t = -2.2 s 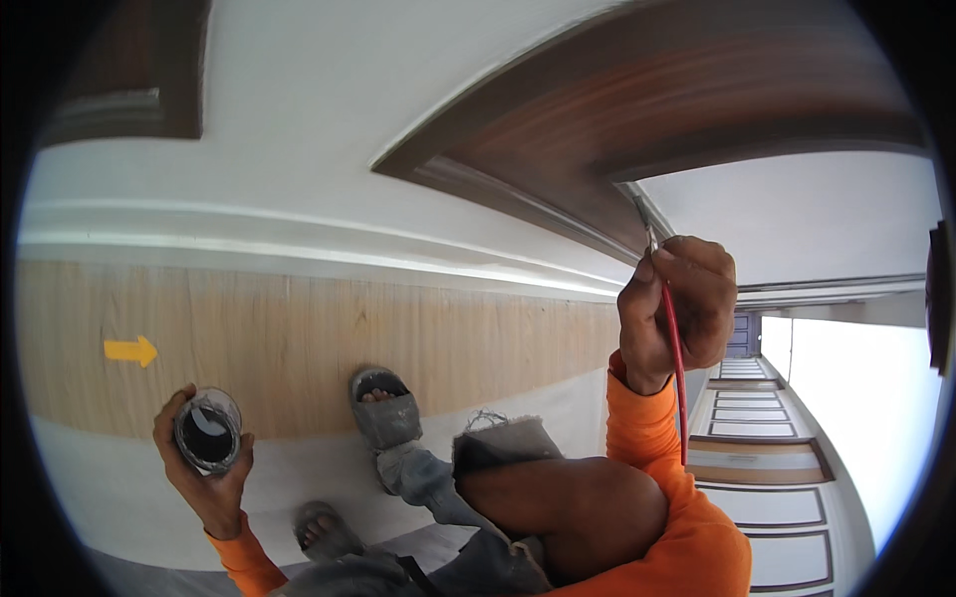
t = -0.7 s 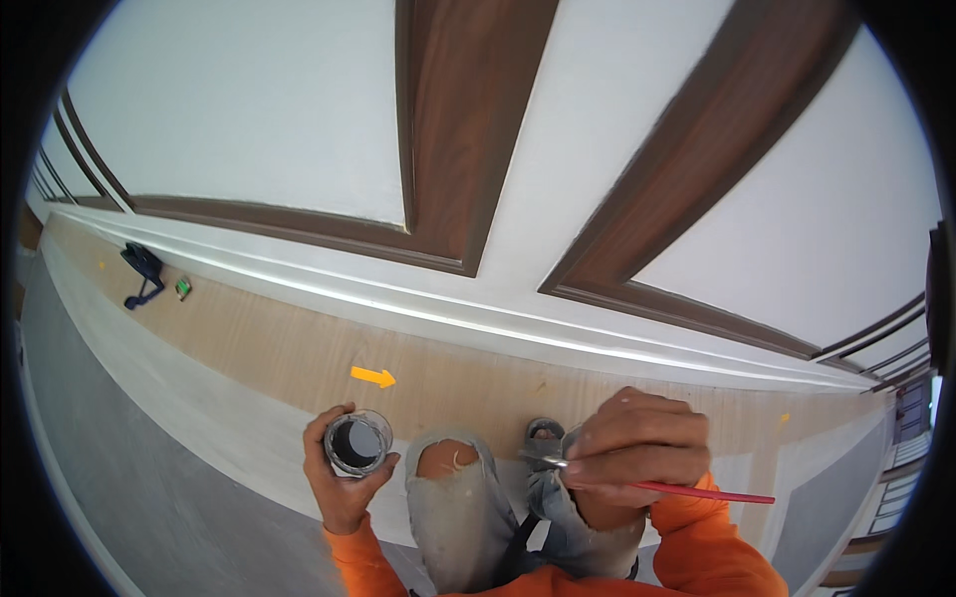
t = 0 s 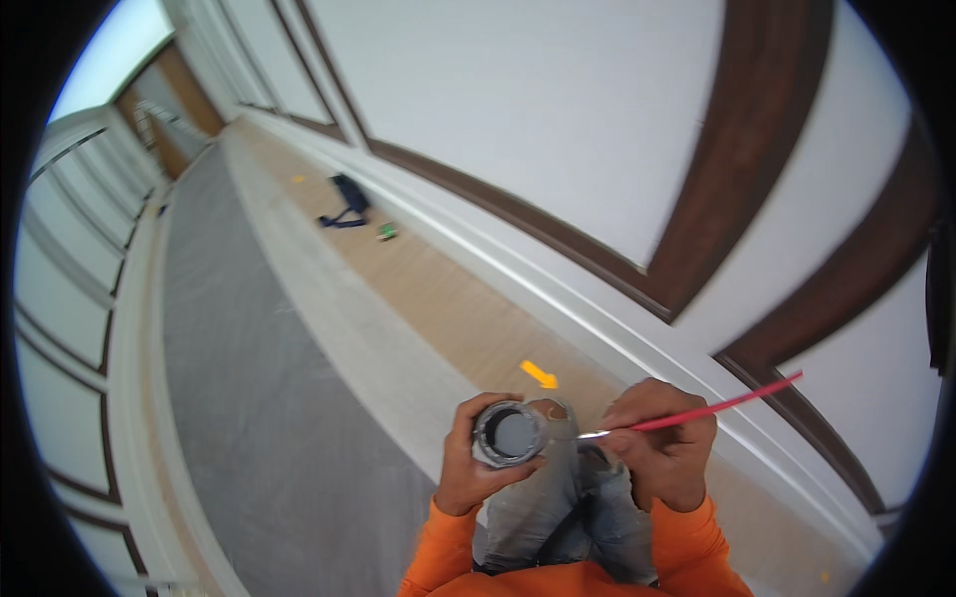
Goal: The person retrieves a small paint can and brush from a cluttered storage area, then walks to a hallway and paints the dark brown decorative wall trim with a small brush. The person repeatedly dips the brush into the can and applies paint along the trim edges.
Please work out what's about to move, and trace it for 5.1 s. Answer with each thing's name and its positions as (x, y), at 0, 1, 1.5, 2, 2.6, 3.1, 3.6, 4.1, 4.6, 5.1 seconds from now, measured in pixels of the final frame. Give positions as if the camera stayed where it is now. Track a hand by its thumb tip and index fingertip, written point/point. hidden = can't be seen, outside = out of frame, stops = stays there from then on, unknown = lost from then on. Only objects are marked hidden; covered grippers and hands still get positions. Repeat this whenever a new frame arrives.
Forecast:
small open paint can: (509, 434) (426, 367) (419, 301) (426, 251) (468, 259) (517, 282) (523, 300) (537, 308) (561, 311) (590, 317)
thin red-handled paintbrush: (687, 415) (484, 318) (473, 308) (508, 277) (550, 200) (578, 228) (576, 273) (580, 289) (611, 278) (659, 298)
left hand: (545, 465)/(503, 399) (480, 393)/(385, 330) (463, 313)/(390, 270) (459, 270)/(418, 230) (483, 276)/(464, 235) (525, 305)/(517, 255) (529, 326)/(527, 271) (540, 334)/(542, 279) (561, 336)/(566, 284) (592, 344)/(599, 290)
right hand: (604, 443)/(613, 425) (449, 330)/(451, 325) (442, 335)/(443, 332) (469, 296)/(470, 295) (530, 204)/(538, 206) (549, 243)/(556, 237) (532, 290)/(538, 280) (544, 299)/(549, 291) (577, 286)/(589, 297) (632, 299)/(638, 307)

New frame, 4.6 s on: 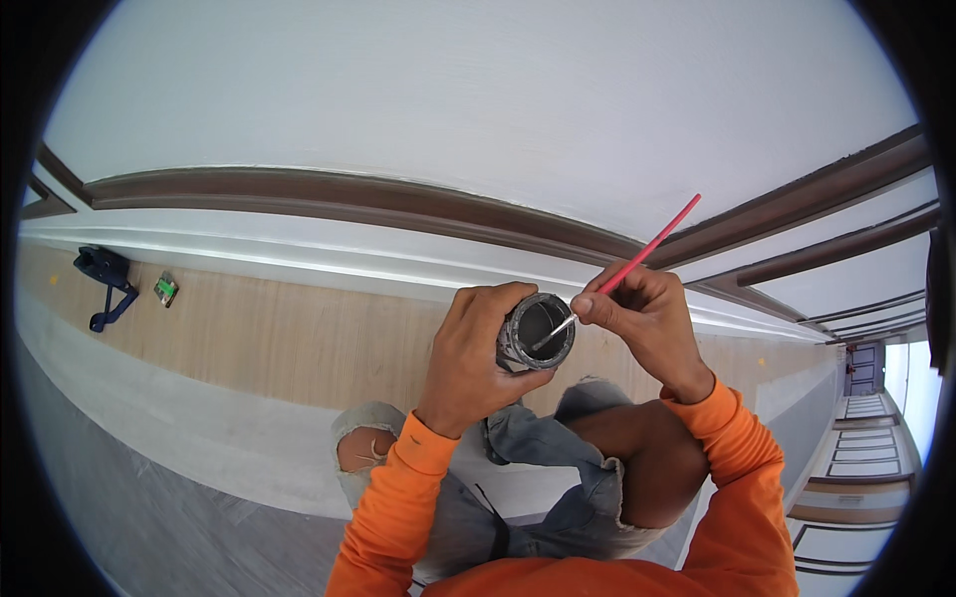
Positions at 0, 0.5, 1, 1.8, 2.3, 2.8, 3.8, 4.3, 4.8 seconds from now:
small open paint can: (536, 333) (578, 322) (577, 316) (540, 335) (538, 332) (538, 334) (538, 341) (532, 341) (519, 336)
thin red-handled paintbrush: (621, 273) (694, 286) (750, 297) (710, 309) (710, 302) (712, 301) (708, 306) (701, 311) (696, 315)
left hand: (549, 362)/(530, 293) (594, 352)/(578, 280) (588, 342)/(566, 276) (561, 368)/(526, 289) (561, 364)/(525, 287) (558, 366)/(525, 287) (561, 373)/(527, 293) (554, 375)/(521, 292) (549, 366)/(503, 289)
right hand: (576, 303)/(582, 304) (658, 296)/(657, 296) (737, 283)/(732, 273) (673, 269)/(686, 266) (671, 261)/(681, 259) (675, 260)/(683, 258) (670, 263)/(678, 260) stops

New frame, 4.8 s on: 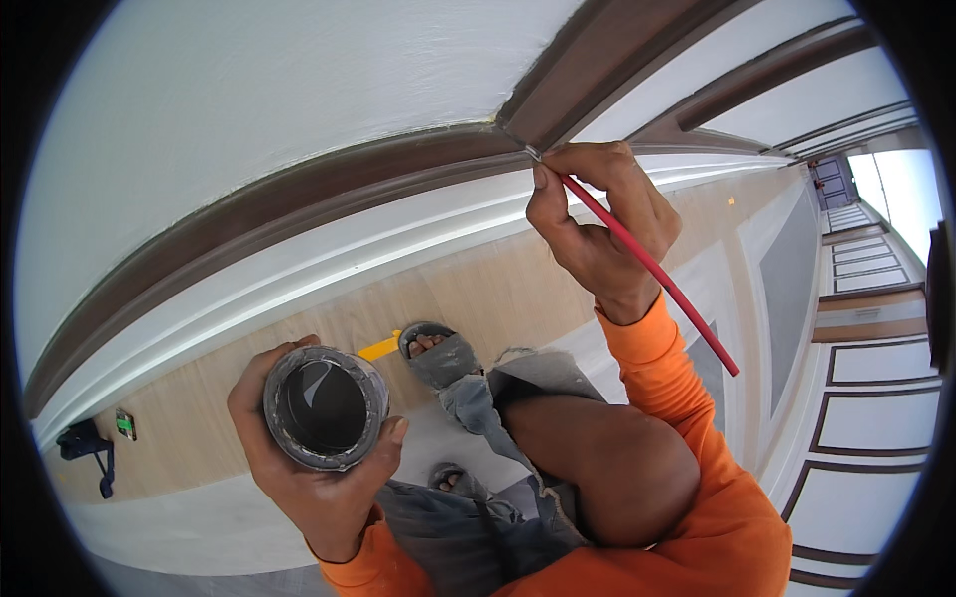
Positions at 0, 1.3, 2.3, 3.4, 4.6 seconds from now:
small open paint can: (327, 407) (320, 386) (327, 379) (320, 377) (308, 379)
thin red-handled paintbrush: (630, 242) (608, 252) (639, 224) (649, 274) (604, 283)
left hand: (396, 420)/(277, 352) (378, 402)/(271, 331) (381, 394)/(280, 326) (360, 397)/(269, 339) (353, 397)/(261, 340)
right hand: (545, 169)/(553, 166) (530, 175)/(547, 173) (565, 192)/(582, 175) (600, 208)/(626, 199) (535, 221)/(574, 202)

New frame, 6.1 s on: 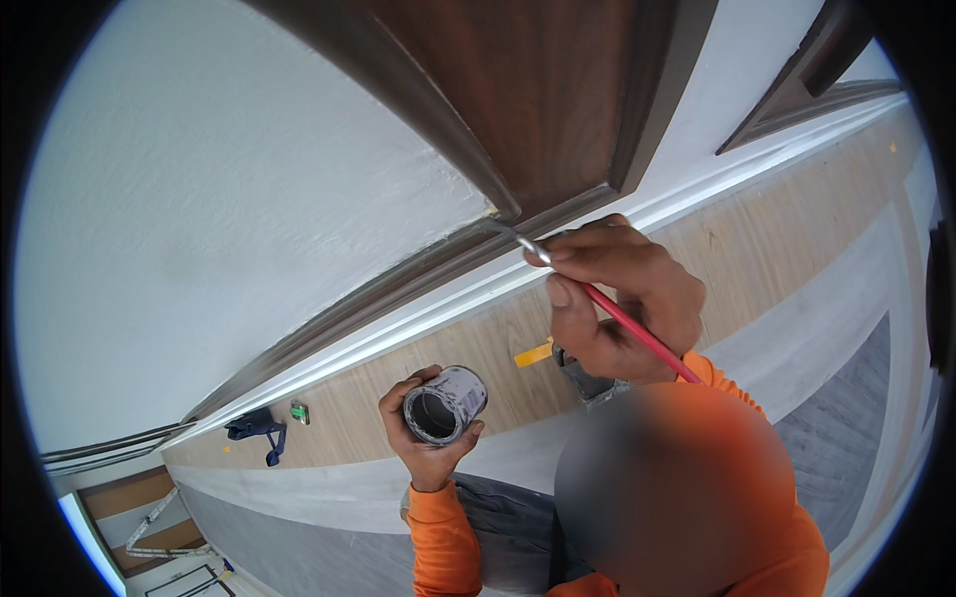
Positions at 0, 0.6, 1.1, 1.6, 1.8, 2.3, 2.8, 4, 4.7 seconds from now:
small open paint can: (444, 406) (443, 408) (448, 411) (448, 416) (447, 418) (462, 410) (486, 405) (476, 409) (487, 420)
thin red-handled paintbrush: (605, 303) (649, 290) (651, 294) (634, 304) (658, 293) (553, 391) (541, 400) (530, 389) (557, 389)
left hand: (482, 423)/(413, 382) (486, 425)/(417, 385) (491, 429)/(423, 385) (493, 434)/(425, 391) (492, 436)/(423, 393) (501, 424)/(439, 378) (516, 426)/(460, 373) (511, 427)/(460, 380) (526, 437)/(473, 386)
right hand: (553, 285)/(568, 263) (565, 245)/(579, 230) (568, 243)/(589, 230) (545, 247)/(564, 232) (558, 242)/(583, 230) (494, 401)/(480, 385) (488, 416)/(484, 405) (483, 437)/(493, 420) (506, 425)/(510, 411)

